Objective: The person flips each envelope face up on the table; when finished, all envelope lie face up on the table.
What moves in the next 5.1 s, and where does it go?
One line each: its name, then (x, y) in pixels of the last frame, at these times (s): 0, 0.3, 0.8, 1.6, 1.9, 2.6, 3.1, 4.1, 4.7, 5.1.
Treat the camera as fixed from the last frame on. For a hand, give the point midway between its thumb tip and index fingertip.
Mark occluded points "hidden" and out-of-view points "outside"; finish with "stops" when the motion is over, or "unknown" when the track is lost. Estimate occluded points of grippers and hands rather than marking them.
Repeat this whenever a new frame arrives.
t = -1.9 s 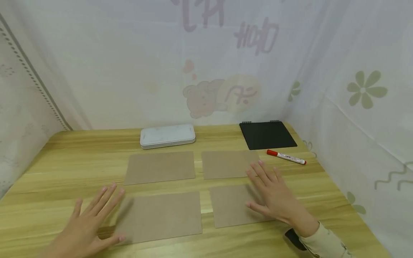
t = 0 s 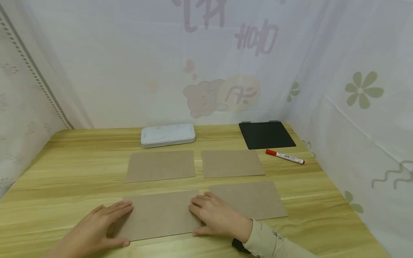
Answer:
brown paper envelope: (159, 214) (159, 214) (159, 214) (161, 215) (161, 215) (148, 216) (144, 214) (118, 212) (96, 210) (118, 207)
left hand: (125, 226) (127, 227) (155, 231) (186, 229) (187, 229) (166, 225) (147, 228) (102, 238) (67, 249) (73, 249)
right hand: (186, 224) (187, 226) (188, 226) (192, 223) (195, 221) (205, 207) (204, 208) (196, 209) (155, 223) (161, 212)

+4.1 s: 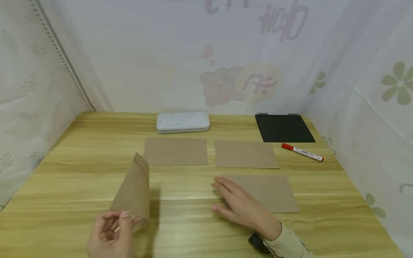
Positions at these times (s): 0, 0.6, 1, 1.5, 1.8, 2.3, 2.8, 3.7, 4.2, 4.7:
brown paper envelope: (134, 193) (114, 190) (134, 189) (153, 189) (159, 190) (166, 192) (169, 195) stops
left hand: (119, 215) (89, 222) (94, 222) (110, 217) (120, 216) (123, 215) (125, 217) (126, 215) (117, 198) (133, 162)
right hand: (207, 198) (168, 207) (174, 197) (187, 193) (192, 194) (196, 198) (197, 200) (198, 201) (212, 182) (202, 158)

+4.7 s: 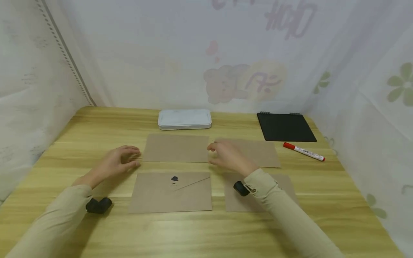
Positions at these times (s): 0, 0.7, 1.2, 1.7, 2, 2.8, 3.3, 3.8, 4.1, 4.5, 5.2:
brown paper envelope: (177, 148) (177, 148) (176, 149) (176, 148) (176, 146) (175, 138) (176, 132) (176, 132) (176, 137) (176, 139) (172, 142)
left hand: (134, 159) (141, 154) (141, 156) (140, 152) (140, 148) (137, 142) (137, 135) (140, 134) (140, 139) (155, 143) (199, 151)
right hand: (204, 156) (199, 157) (199, 156) (199, 148) (199, 149) (202, 135) (204, 129) (205, 130) (205, 136) (203, 141) (200, 148)

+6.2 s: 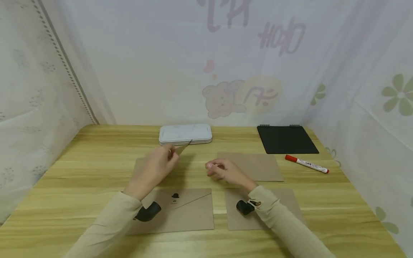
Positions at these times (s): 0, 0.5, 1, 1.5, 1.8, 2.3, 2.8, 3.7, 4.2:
brown paper envelope: (162, 158) (147, 147) (137, 144) (152, 137) (164, 132) (177, 139) (179, 151) (179, 164) hidden
left hand: (169, 156) (138, 144) (124, 142) (121, 137) (122, 134) (135, 135) (140, 157) (143, 173) unknown
right hand: (202, 167) (197, 168) (190, 165) (188, 160) (193, 153) (205, 150) (204, 156) (200, 168) unknown

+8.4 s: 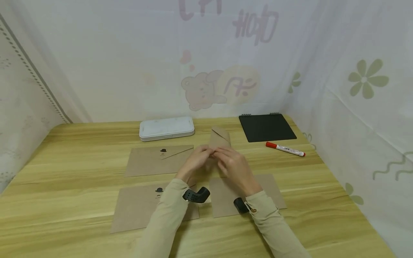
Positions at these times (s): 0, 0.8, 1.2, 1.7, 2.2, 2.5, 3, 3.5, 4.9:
brown paper envelope: (221, 142) (210, 143) (210, 143) (218, 146) (225, 150) (229, 151) (232, 154) stops
left hand: (211, 152) (191, 151) (184, 151) (189, 154) (194, 164) (198, 166) (204, 164) (203, 166) (215, 199)
right hand: (212, 157) (228, 149) (228, 151) (240, 151) (250, 149) (254, 149) (255, 154) (251, 158) (279, 198)

